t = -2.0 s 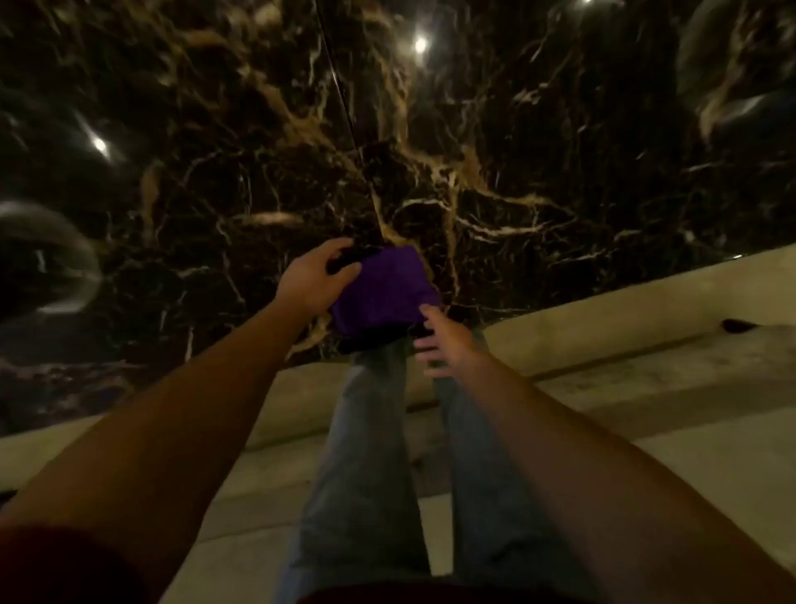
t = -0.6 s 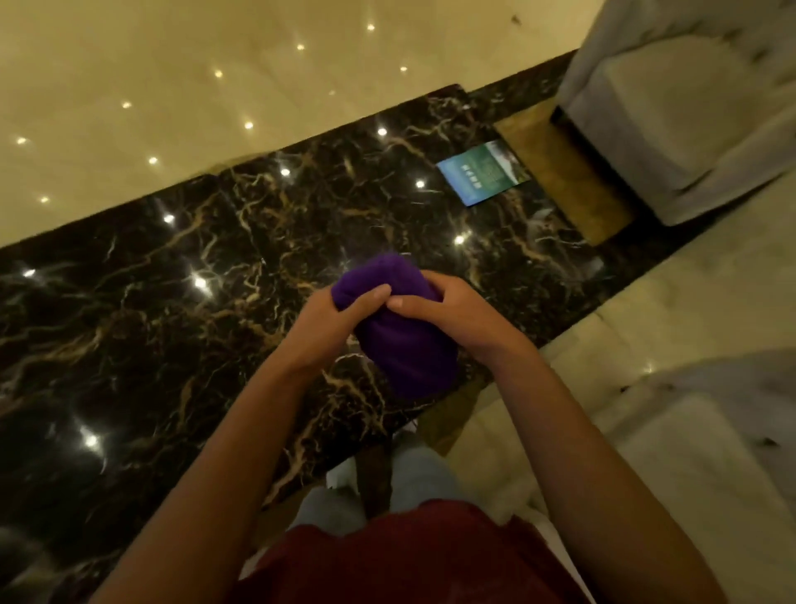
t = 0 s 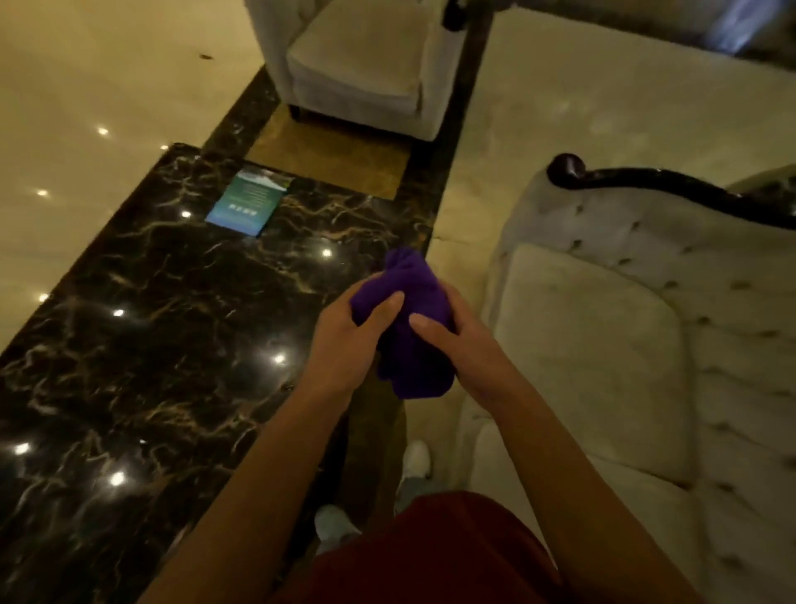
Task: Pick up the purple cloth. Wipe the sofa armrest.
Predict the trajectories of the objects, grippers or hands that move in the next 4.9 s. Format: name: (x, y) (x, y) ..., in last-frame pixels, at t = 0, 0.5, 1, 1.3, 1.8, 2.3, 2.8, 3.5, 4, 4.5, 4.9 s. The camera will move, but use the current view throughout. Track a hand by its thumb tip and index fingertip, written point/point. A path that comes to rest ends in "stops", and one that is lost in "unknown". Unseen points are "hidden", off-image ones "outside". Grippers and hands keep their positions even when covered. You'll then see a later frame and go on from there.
purple cloth: (408, 324) (585, 247) (607, 146) (598, 131) (605, 124) (579, 143) (608, 143) (647, 147) (643, 151) (679, 151) (756, 182)
left hand: (398, 294)/(395, 274) (578, 233)/(565, 202) (585, 154)/(577, 157) (580, 155)/(560, 178) (535, 168)/(526, 161) (542, 180)/(542, 170) (566, 166)/(556, 158) (590, 172)/(588, 155) (599, 166)/(598, 152) (637, 167)/(632, 162) (632, 166)/(628, 163)
right hand: (408, 312)/(416, 278) (572, 237)/(554, 234) (633, 153)/(604, 166) (602, 125)/(611, 140) (597, 129)/(611, 129) (574, 155)/(580, 150) (601, 155)/(606, 154) (640, 156)/(647, 156) (638, 160)/(641, 158) (659, 155)/(662, 164) (756, 185)/(756, 194)

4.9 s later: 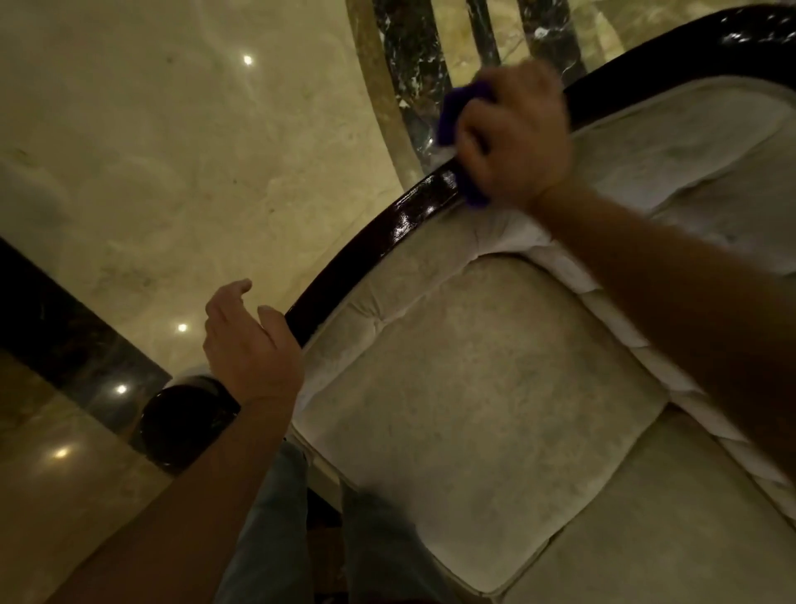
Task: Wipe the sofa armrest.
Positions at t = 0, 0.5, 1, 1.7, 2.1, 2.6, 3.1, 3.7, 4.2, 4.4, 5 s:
purple cloth: (468, 131) (350, 209) (414, 167) (377, 189) (654, 18) outside outside outside outside outside outside
left hand: (261, 311)/(247, 286) (260, 308)/(257, 289) (257, 307)/(275, 306) (310, 256)/(316, 249) (459, 179)/(453, 154) (657, 102)/(628, 52) (709, 64)/(657, 17) (722, 61)/(667, 14) (707, 62)/(648, 26) (703, 69)/(649, 29) (715, 59)/(638, 36)
right hand: (468, 119)/(479, 121) (342, 216)/(351, 218) (415, 170)/(419, 156) (381, 187)/(390, 193) (644, 3)/(656, 8) outside outside outside outside outside outside

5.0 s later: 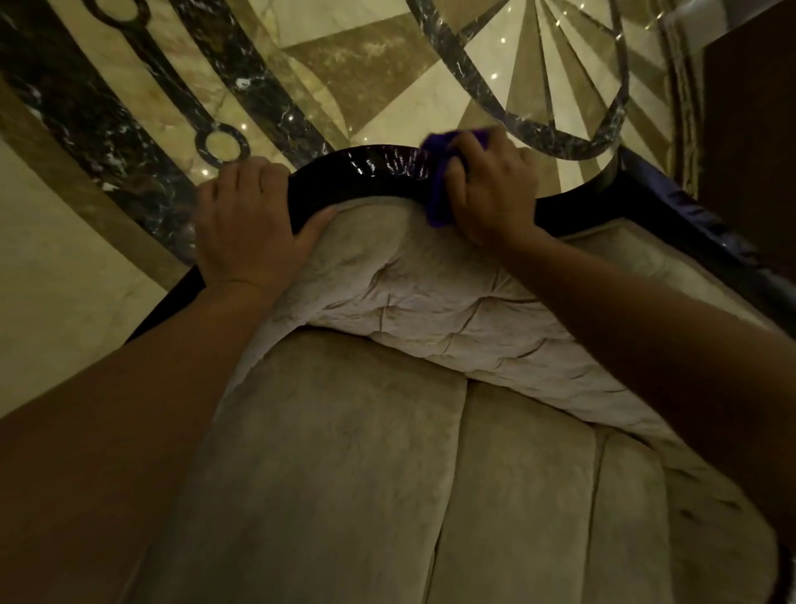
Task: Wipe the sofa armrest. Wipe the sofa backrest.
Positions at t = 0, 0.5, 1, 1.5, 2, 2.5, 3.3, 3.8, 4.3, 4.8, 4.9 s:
purple cloth: (448, 172) (575, 218) outside outside outside outside hidden outside outside outside outside
left hand: (332, 197)/(268, 176) (330, 202)/(266, 183) (339, 193)/(276, 179) (331, 228)/(271, 170) outside/(579, 579) outside unknown
right hand: (454, 156)/(460, 148) (525, 199)/(553, 172) (753, 104)/outside outside outside unknown

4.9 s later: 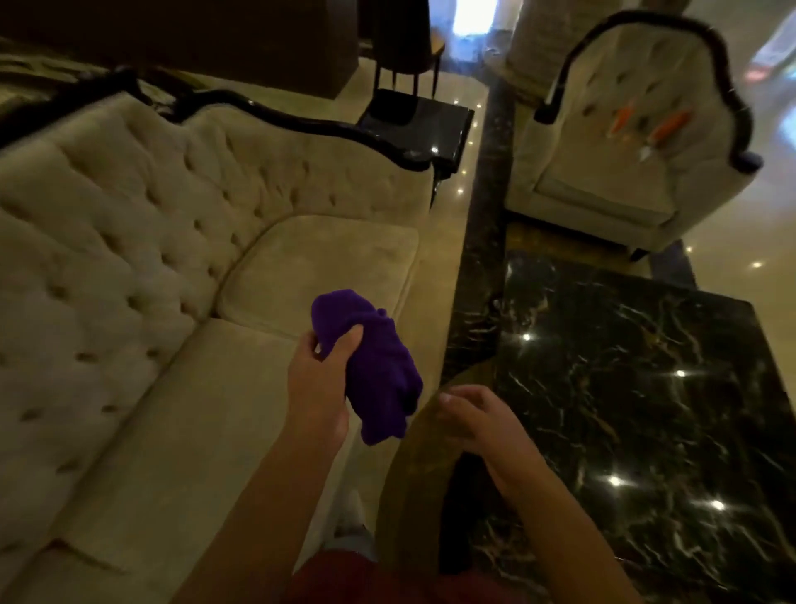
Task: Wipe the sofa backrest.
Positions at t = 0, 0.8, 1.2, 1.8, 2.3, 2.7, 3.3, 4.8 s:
purple cloth: (371, 364) (438, 217) (472, 152) (440, 84) (431, 124) (411, 146) (378, 137) (321, 121)
left hand: (359, 332)/(347, 321) (417, 199)/(416, 214) (451, 122)/(442, 130) (437, 81)/(430, 73) (387, 130)/(385, 131) (347, 147)/(336, 155) (337, 141)/(321, 140) (334, 144)/(316, 143)
right hand: (435, 397)/(441, 391) (443, 209)/(447, 210) (485, 129)/(471, 142) (457, 75)/(456, 81) (425, 119)/(425, 117) (411, 153)/(406, 145) (369, 144)/(371, 129) (313, 128)/(309, 115)

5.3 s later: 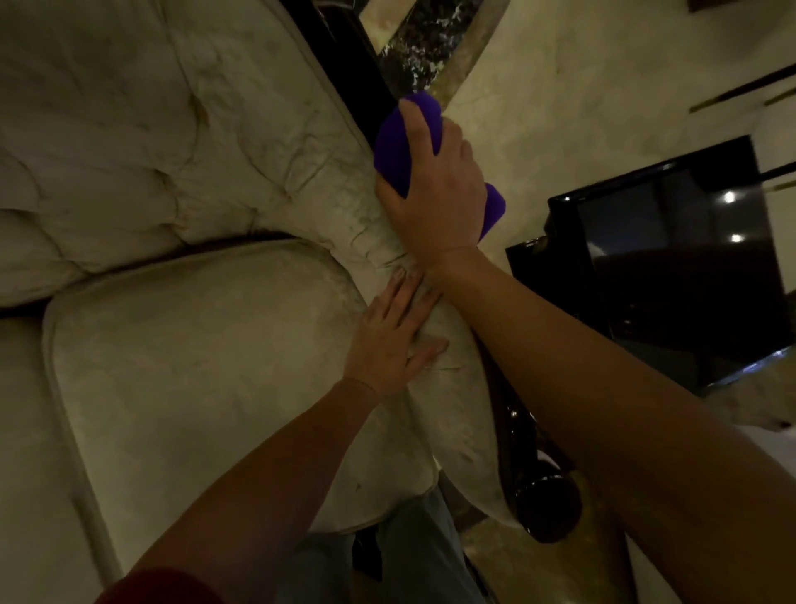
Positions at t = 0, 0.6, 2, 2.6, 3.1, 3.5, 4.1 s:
purple cloth: (423, 159) (411, 130) outside outside outside outside outside
left hand: (444, 333)/(432, 281) (303, 176)/(278, 118) unknown
right hand: (382, 173)/(416, 106) (362, 150)/(400, 73) outside outside outside outside outside

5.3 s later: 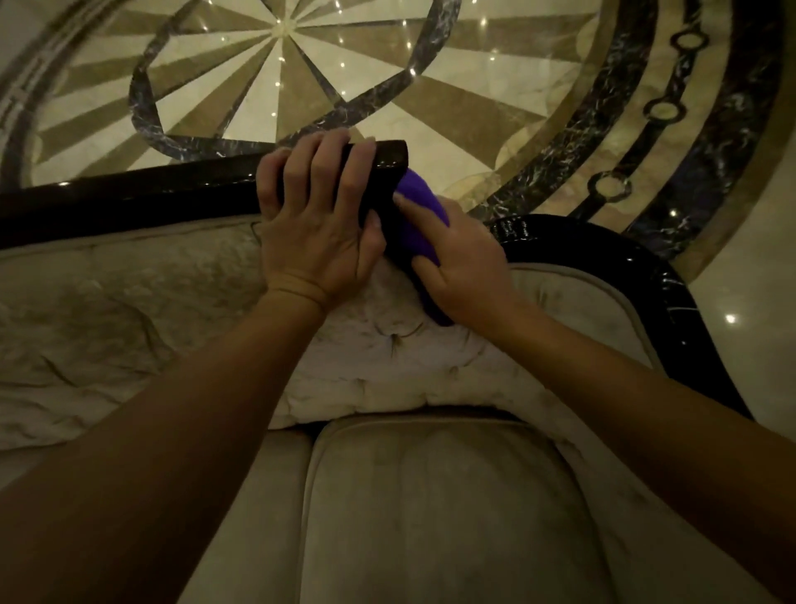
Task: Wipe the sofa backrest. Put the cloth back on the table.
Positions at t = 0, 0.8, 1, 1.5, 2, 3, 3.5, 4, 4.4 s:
purple cloth: (420, 230) (673, 322) (761, 487) outside hidden hidden hidden hidden hidden
left hand: (368, 205)/(352, 135) (407, 243)/(358, 153) (481, 325)/(434, 241) outside unknown
right hand: (414, 256)/(403, 199) (636, 336)/(681, 269) (723, 502)/(758, 430) outside unknown

